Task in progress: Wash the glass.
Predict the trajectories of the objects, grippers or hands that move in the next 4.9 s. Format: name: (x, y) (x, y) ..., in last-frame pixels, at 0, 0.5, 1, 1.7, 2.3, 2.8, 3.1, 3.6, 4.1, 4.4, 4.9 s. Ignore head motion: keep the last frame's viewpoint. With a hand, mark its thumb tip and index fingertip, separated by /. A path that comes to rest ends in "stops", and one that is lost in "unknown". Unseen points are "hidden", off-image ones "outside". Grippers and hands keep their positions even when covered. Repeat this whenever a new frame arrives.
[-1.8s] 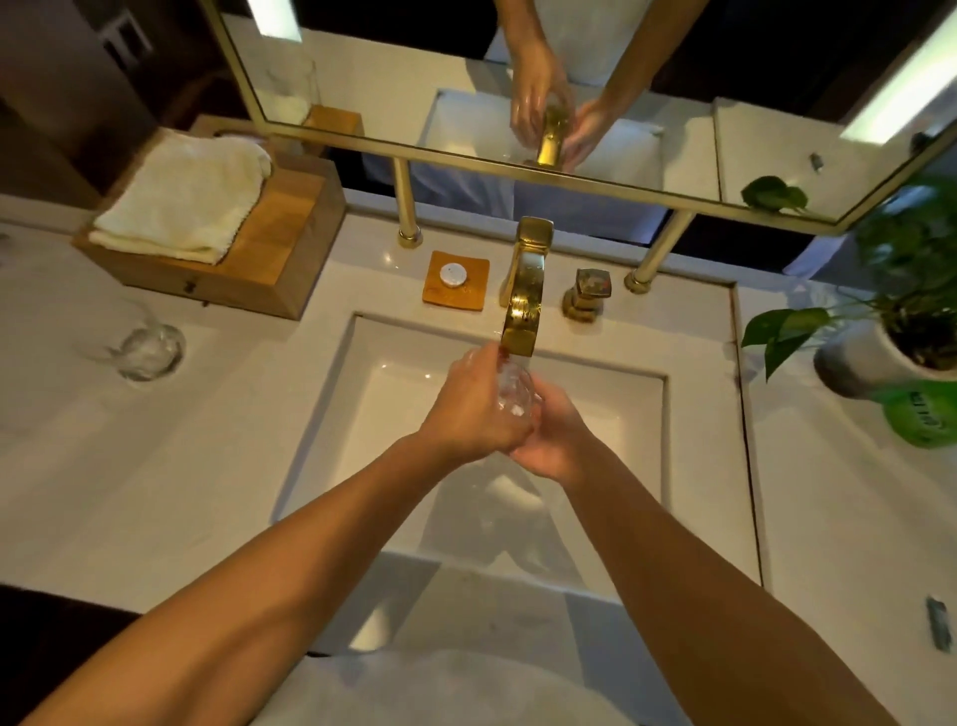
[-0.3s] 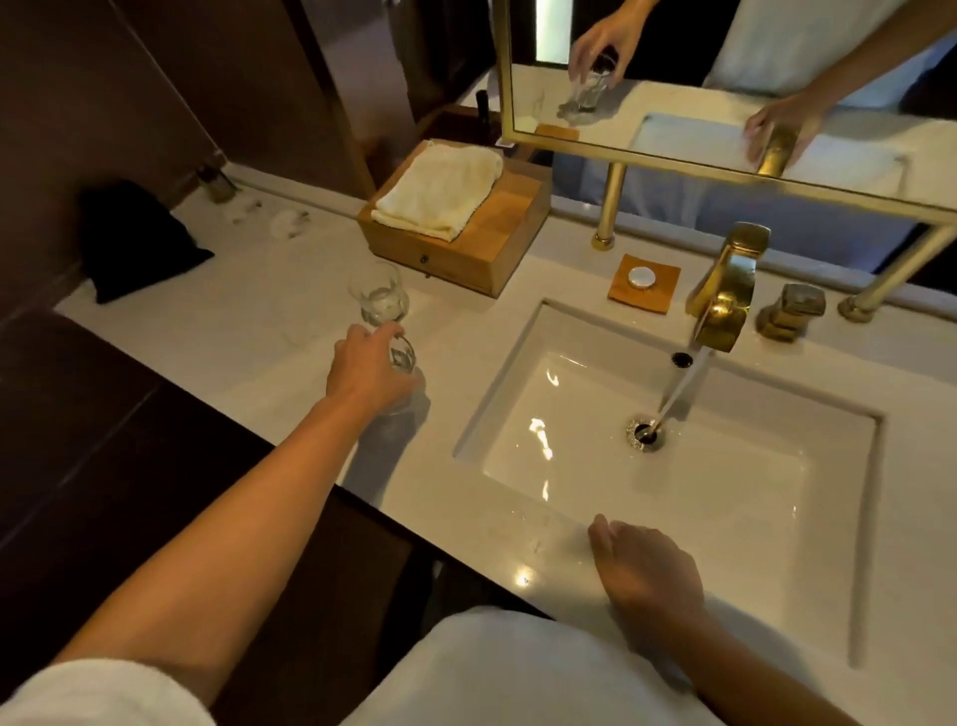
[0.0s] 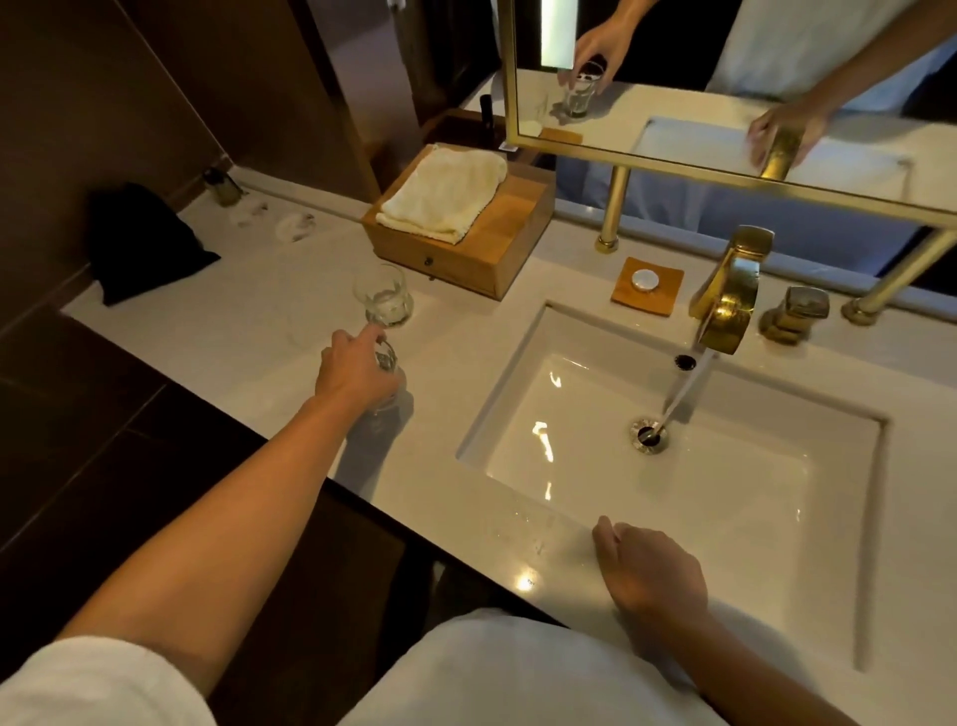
clear drinking glass: (384, 295) (384, 295) (384, 295) (470, 317) (684, 413) (698, 373) (691, 382) (749, 398) (674, 395) (688, 375) (684, 379)
left hand: (399, 371)/(386, 342) (401, 333)/(366, 311) (422, 300)/(405, 255) (488, 326)/(494, 291) (698, 439)/(711, 387) (675, 390)/(696, 385) (661, 388)/(674, 392) (605, 436)/(612, 434) (668, 427)/(691, 424) (712, 374)/(709, 393) (716, 373)/(695, 398)
right hand: (607, 519)/(618, 562) (608, 516)/(620, 563) (609, 513)/(622, 553) (605, 511)/(613, 541) (680, 434)/(668, 440) (701, 348)/(672, 356) (704, 356)/(685, 369) (746, 369)/(752, 366) (684, 374)/(659, 390) (697, 358)/(676, 370) (702, 373)/(680, 381)

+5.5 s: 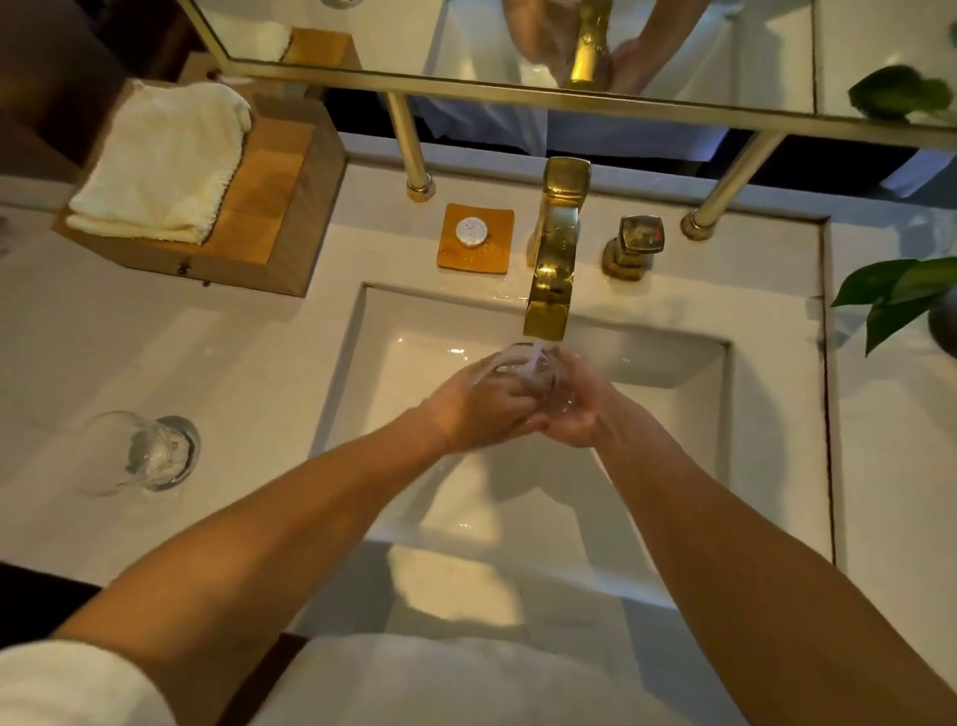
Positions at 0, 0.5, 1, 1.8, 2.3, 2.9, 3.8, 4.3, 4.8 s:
clear drinking glass: (531, 379) (532, 369) (535, 361) (528, 379) (535, 376) (541, 385) (551, 375) (541, 366) (538, 362)
left hand: (546, 409)/(540, 402) (561, 387)/(532, 396) (550, 337)/(563, 366) (549, 416)/(541, 411) (529, 350)/(544, 366) (537, 354)/(545, 361) (567, 410)/(546, 407) (563, 394)/(543, 392) (577, 378)/(560, 376)
right hand: (542, 347)/(512, 366) (545, 348)/(522, 366) (547, 336)/(535, 360) (547, 352)/(518, 372) (540, 339)/(527, 345) (536, 351)/(532, 358) (543, 351)/(526, 375) (550, 345)/(526, 364) (543, 337)/(522, 361)

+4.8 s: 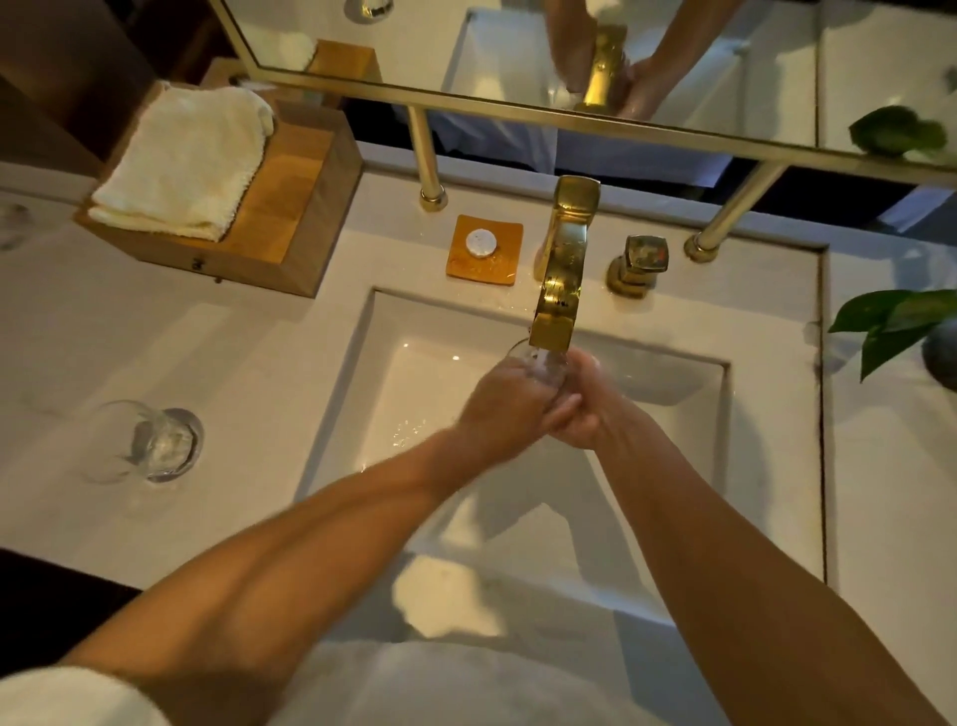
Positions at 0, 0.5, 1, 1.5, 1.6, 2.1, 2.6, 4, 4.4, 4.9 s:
clear drinking glass: (540, 371) (550, 376) (552, 369) (574, 387) (560, 396) (526, 362) (527, 378) (541, 385) (544, 367) (549, 373)
left hand: (577, 389)/(561, 386) (524, 407)/(537, 404) (493, 406)/(514, 391) (469, 432)/(493, 417) (493, 433)/(519, 414) (543, 344)/(541, 374) (533, 355)/(543, 369) (555, 360)/(572, 367) (538, 394)/(532, 372) (579, 406)/(547, 347)
right hand: (545, 347)/(524, 370) (561, 353)/(521, 362) (569, 341)/(531, 340) (573, 360)/(577, 367) (577, 371)/(562, 380) (535, 334)/(511, 358) (538, 341)/(525, 356) (556, 353)/(544, 349) (554, 330)/(515, 346) (610, 331)/(610, 334)

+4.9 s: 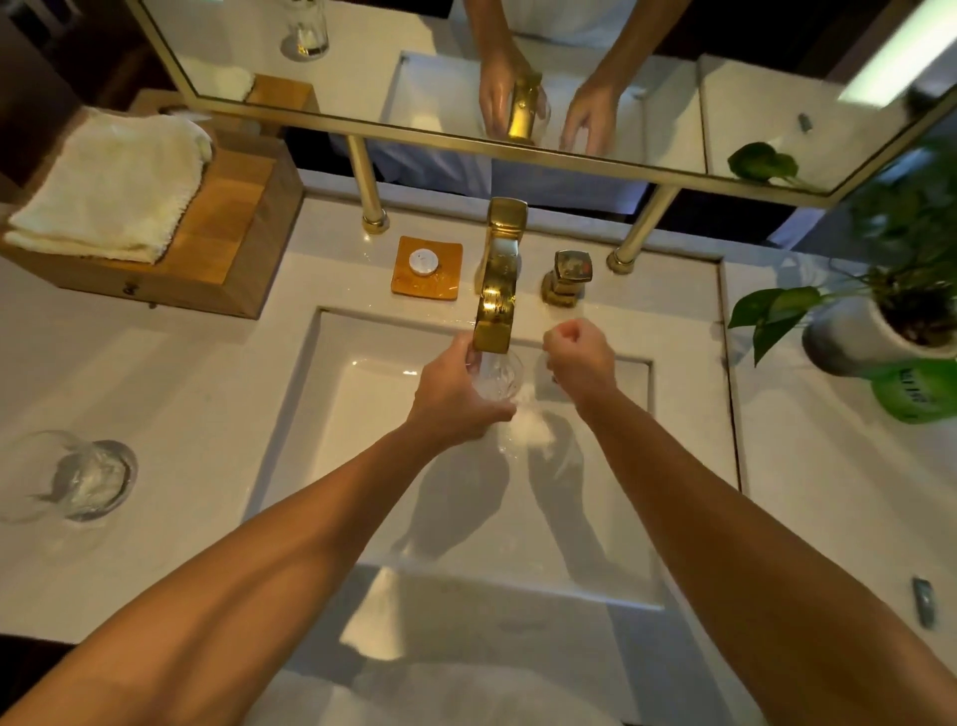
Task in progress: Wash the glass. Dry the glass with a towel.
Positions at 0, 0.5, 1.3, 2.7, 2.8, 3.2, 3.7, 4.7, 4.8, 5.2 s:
clear drinking glass: (495, 376) (499, 371) (491, 427) (369, 388) (372, 382) (371, 515) (271, 445) (164, 395) (162, 393) (144, 388)
left hand: (524, 405)/(492, 353) (525, 395)/(492, 341) (522, 471)/(490, 384) (312, 496)/(236, 457) (309, 492)/(236, 457) (390, 539)/(366, 427) (302, 477)/(292, 411) (190, 398)/(168, 363) (192, 398)/(170, 358) (98, 308)/(95, 291)
right hand: (548, 335)/(548, 338) (570, 289)/(557, 255) (473, 403)/(441, 405) (332, 352)/(353, 343) (354, 328)/(366, 337) (373, 487)/(355, 502) (348, 607)/(369, 566) (339, 611)/(369, 559) (336, 602)/(375, 568) (214, 379)/(236, 378)

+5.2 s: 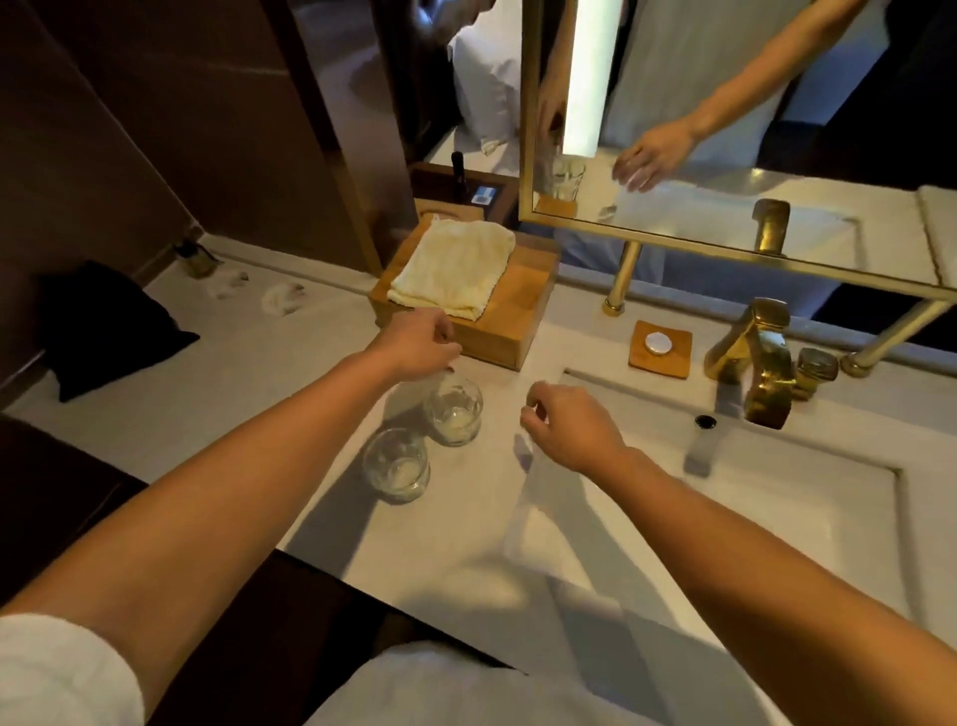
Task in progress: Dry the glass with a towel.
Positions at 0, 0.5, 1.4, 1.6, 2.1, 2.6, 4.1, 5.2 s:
clear drinking glass: (453, 409) (453, 409) (453, 409) (453, 409) (451, 367) (432, 314) (399, 330) (434, 340)
pale yellow towel: (453, 266) (452, 256) (495, 311) (520, 358) (490, 376) (456, 312) (427, 332) (449, 342)
left hand: (461, 344)/(454, 332) (428, 259)/(404, 243) (422, 343)/(438, 318) (418, 409)/(457, 363) (442, 392)/(462, 347) (440, 339)/(446, 299) (368, 382)/(406, 330) (405, 386)/(442, 346)
right hand: (524, 407)/(530, 410) (461, 254)/(488, 254) (512, 295)/(488, 289) (500, 351)/(501, 344) (508, 348)/(471, 352) (406, 364)/(409, 334) (413, 395)/(422, 390) (412, 379)/(428, 369)

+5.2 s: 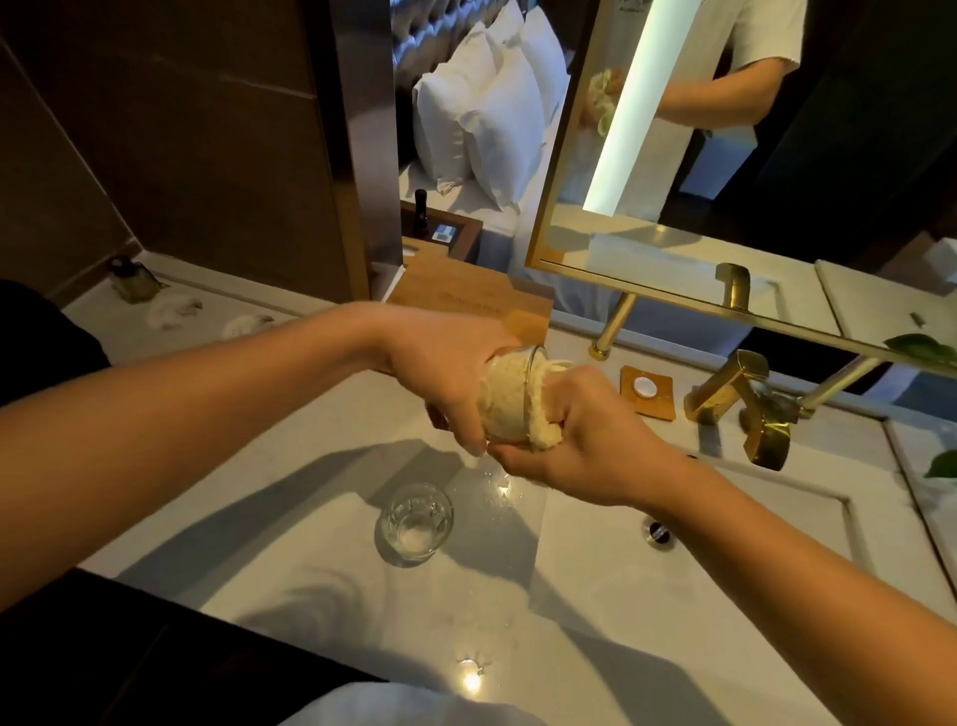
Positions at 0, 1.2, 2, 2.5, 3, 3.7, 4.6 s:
clear drinking glass: (505, 395) (533, 407) (546, 415) (552, 426) (515, 406) (499, 364) (545, 354)
pale yellow towel: (526, 398) (562, 433) (572, 427) (585, 405) (524, 426) (610, 383) (589, 347)
left hand: (486, 447)/(519, 402) (538, 441)/(565, 370) (574, 431)/(578, 351) (550, 509)/(587, 459) (528, 432)/(531, 354) (534, 398)/(533, 334) (569, 271)/(545, 294)
right hand: (496, 439)/(511, 428) (568, 348)/(531, 396) (594, 337)/(573, 380) (566, 401)/(572, 450) (546, 320)/(517, 376) (680, 347)/(613, 327) (621, 299)/(563, 302)

